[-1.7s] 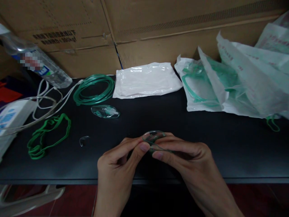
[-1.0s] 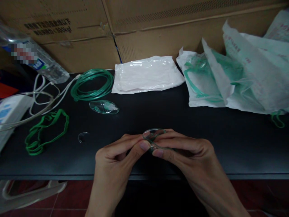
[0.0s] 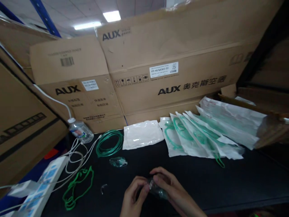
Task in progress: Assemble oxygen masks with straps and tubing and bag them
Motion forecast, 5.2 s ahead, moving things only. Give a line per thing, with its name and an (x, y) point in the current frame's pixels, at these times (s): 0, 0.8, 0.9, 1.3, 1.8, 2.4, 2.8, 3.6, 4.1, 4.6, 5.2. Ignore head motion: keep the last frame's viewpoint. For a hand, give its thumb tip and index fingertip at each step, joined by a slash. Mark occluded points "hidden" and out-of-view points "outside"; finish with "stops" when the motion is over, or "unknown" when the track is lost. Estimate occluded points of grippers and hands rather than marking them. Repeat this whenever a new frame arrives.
clear green oxygen mask: (156, 189) (154, 183) (153, 179) (156, 177) (154, 177) (167, 183) (176, 182) (163, 186) (151, 182) (155, 184) (154, 178)
green elastic strap: (80, 186) (80, 186) (80, 186) (80, 186) (88, 180) (148, 158) (146, 178) (147, 175) (148, 173) (148, 171) (148, 171)
left hand: (148, 185)/(150, 191) (147, 183)/(154, 185) (147, 182)/(152, 183) (154, 191)/(154, 186) (84, 173)/(84, 175) (136, 180)/(138, 181) (130, 189)/(133, 181) (144, 165)/(145, 166) unknown
right hand: (155, 179)/(151, 177) (158, 178)/(152, 164) (159, 176)/(154, 162) (154, 177)/(152, 169) (155, 176)/(150, 171) (171, 181)/(163, 172) (178, 180)/(173, 175) (161, 193)/(154, 181) (145, 196)/(145, 182) (153, 192)/(147, 184) (152, 181)/(148, 168)

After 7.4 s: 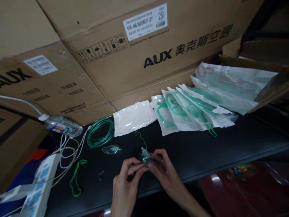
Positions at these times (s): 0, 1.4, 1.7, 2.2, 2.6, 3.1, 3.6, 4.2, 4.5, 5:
clear green oxygen mask: (146, 158) (147, 158) (146, 161) (142, 171) (137, 174) (148, 168) (157, 161) (160, 161) (169, 152) (169, 151)
green elastic strap: (143, 151) (145, 152) (146, 152) (150, 157) (147, 162) (146, 160) (150, 160) (152, 161) (162, 155) (160, 153)
left hand: (144, 167)/(140, 163) (146, 167)/(148, 164) (147, 169)/(151, 162) (144, 170)/(147, 165) (140, 173)/(142, 166) (151, 167)/(150, 166) (137, 145)/(138, 144) (133, 142)/(133, 140) (127, 145)/(128, 143) (134, 142)/(141, 135)
right hand: (149, 164)/(152, 159) (151, 162)/(150, 168) (151, 163)/(151, 169) (157, 162)/(156, 168) (163, 160)/(162, 164) (157, 167)/(157, 158) (159, 164)/(157, 156) (163, 162)/(160, 155) (174, 154)/(171, 146) (173, 154)/(170, 146)

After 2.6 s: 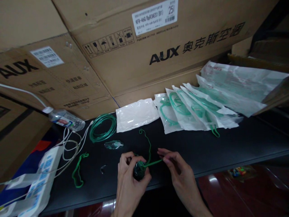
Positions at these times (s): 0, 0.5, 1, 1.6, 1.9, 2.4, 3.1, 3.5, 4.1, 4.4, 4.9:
clear green oxygen mask: (139, 169) (150, 164) (159, 158) (162, 158) (172, 149) (172, 149) (172, 149) (171, 148) (169, 146) (166, 146) (162, 148)
green elastic strap: (149, 158) (148, 156) (152, 156) (154, 157) (164, 152) (162, 151) (161, 149) (160, 148) (158, 148) (160, 153) (158, 149)
left hand: (141, 168)/(144, 162) (153, 164)/(152, 162) (140, 141)/(140, 141) (135, 138)/(135, 136) (130, 141)/(131, 139) (137, 138)/(144, 131) (136, 143)/(138, 137) (138, 140)/(138, 142) (147, 157)/(145, 161) (155, 160)/(157, 159) (160, 162)/(166, 161)
right hand: (166, 157)/(164, 161) (159, 164)/(159, 155) (161, 160)/(159, 153) (166, 159)/(162, 152) (177, 152)/(173, 144) (176, 152)/(172, 144) (177, 152)/(172, 144) (176, 152)/(171, 143) (173, 151)/(171, 141) (173, 144)/(169, 144) (168, 146)/(164, 146)

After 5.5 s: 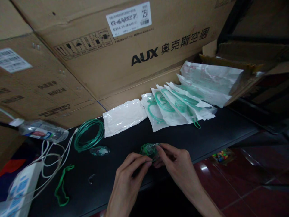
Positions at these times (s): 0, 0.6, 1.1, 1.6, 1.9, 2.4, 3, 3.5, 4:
clear green oxygen mask: (152, 152) (149, 152) (147, 152) (146, 153) (146, 153) (144, 163) (142, 163) (141, 165) (140, 161)
green elastic strap: (146, 151) (145, 151) (142, 150) (149, 158) (149, 164) (146, 165) (152, 167) (148, 165) (147, 171)
left hand: (149, 163)/(153, 161) (146, 162)/(151, 160) (146, 163)/(151, 163) (145, 162)/(148, 160) (145, 162)/(147, 162) (143, 169)/(149, 158) (138, 167)/(143, 162) (139, 168)/(141, 163) (134, 158)/(135, 155)
right hand: (155, 147)/(151, 147) (152, 149)/(149, 147) (153, 150)/(148, 148) (148, 159)/(149, 157) (148, 160)/(147, 164) (152, 162)/(145, 166) (165, 159)/(160, 163) (165, 157)/(161, 161) (157, 159)/(143, 151)

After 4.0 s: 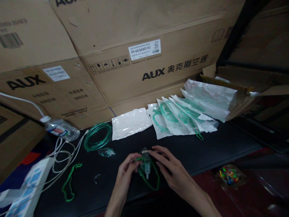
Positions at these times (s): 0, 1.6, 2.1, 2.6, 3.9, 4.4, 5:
clear green oxygen mask: (145, 163) (169, 152) (167, 151) (165, 150) (166, 149) (170, 148) (174, 159)
green elastic strap: (150, 173) (163, 167) (161, 164) (159, 161) (161, 167) (166, 165) (170, 176)
coiled green tubing: (98, 137) (98, 137) (98, 135) (96, 138) (63, 109) (100, 128) (147, 153)
left hand: (139, 160)/(140, 158) (113, 168)/(115, 167) (109, 135)/(106, 137) (95, 133)/(93, 132) (39, 108)/(33, 104) unknown
right hand: (160, 164)/(148, 153) (173, 156)/(168, 148) unknown

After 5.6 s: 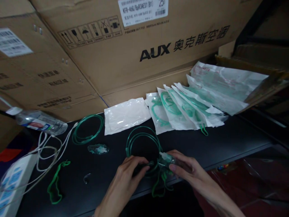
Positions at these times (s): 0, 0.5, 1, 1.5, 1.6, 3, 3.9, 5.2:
clear green oxygen mask: (167, 163) (167, 169) (162, 174) (163, 176) (164, 175) (162, 173) (157, 169) hidden
green elastic strap: (162, 183) (167, 188) (161, 194) (166, 194) (167, 195) (164, 197) (153, 189) hidden
coiled green tubing: (144, 151) (140, 153) (140, 153) (140, 157) (141, 156) (136, 162) (138, 164) (144, 166)
left hand: (147, 168)/(149, 165) (145, 170)/(151, 163) (147, 175)/(150, 169) (148, 179)/(152, 175) (148, 179)/(153, 176) (143, 181)/(145, 172) (141, 178)/(145, 171) (126, 164)/(127, 160)
right hand: (167, 166)/(160, 159) (159, 173)/(157, 169) (159, 175)/(155, 175) (154, 175)/(157, 182) (154, 176)/(157, 182) (156, 175)/(156, 179) (153, 168)/(156, 162) unknown

